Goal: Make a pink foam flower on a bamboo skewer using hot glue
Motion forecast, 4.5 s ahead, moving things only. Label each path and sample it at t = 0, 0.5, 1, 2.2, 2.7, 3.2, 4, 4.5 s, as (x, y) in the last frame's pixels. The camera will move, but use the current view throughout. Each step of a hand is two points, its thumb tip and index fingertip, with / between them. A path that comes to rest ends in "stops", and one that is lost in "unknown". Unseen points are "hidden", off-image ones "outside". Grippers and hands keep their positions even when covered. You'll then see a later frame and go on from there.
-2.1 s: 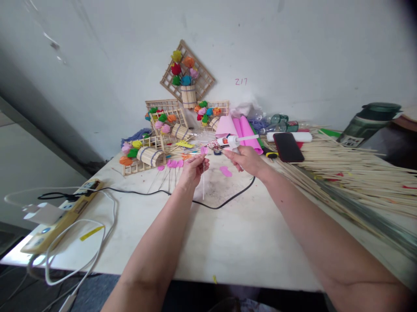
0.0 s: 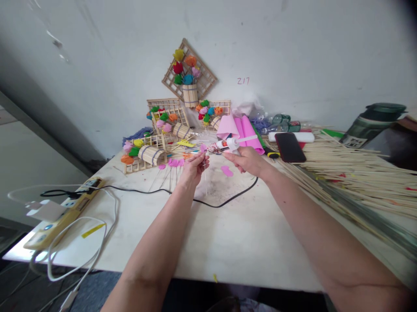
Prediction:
white hot glue gun: (230, 144) (229, 144) (232, 140) (211, 184) stops
bamboo skewer with pink foam flower: (205, 166) (205, 167) (200, 164) (205, 165) (207, 166) (207, 166) (213, 171) (217, 173)
pink foam petal: (229, 172) (229, 172) (229, 172) (229, 172) (227, 171) (227, 170) (234, 154) (233, 153)
left hand: (205, 155)/(205, 155) (207, 157)/(206, 155) (200, 154)/(199, 153) (206, 154)/(206, 153) (209, 155)/(209, 154) (210, 156)/(209, 155) (216, 161)/(216, 159) (222, 163)/(222, 162)
right hand: (225, 154)/(228, 160) (224, 154)/(230, 161) (226, 150)/(229, 156) (230, 172)/(230, 168) (228, 173)/(226, 170) (229, 174)/(227, 170) (230, 153)/(231, 151) (229, 152)/(231, 151)

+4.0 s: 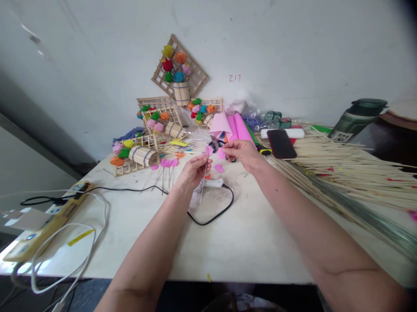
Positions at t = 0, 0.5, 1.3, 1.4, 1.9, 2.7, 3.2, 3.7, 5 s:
bamboo skewer with pink foam flower: (205, 171) (209, 173) (209, 175) (209, 175) (210, 174) (211, 174) (213, 174) stops
left hand: (208, 160)/(208, 158) (213, 162)/(214, 161) (215, 163)/(215, 162) (215, 163)/(215, 161) (215, 162)/(216, 161) (217, 163)/(218, 161) (219, 164)/(220, 164) (217, 162)/(219, 163) (220, 163)/(220, 167)
right hand: (221, 151)/(223, 149) (220, 150)/(222, 149) (218, 152)/(223, 152) (218, 152)/(222, 152) (213, 153)/(215, 157) (213, 155)/(216, 156) (215, 154)/(218, 155) (224, 139)/(218, 149) (217, 150)/(216, 153)

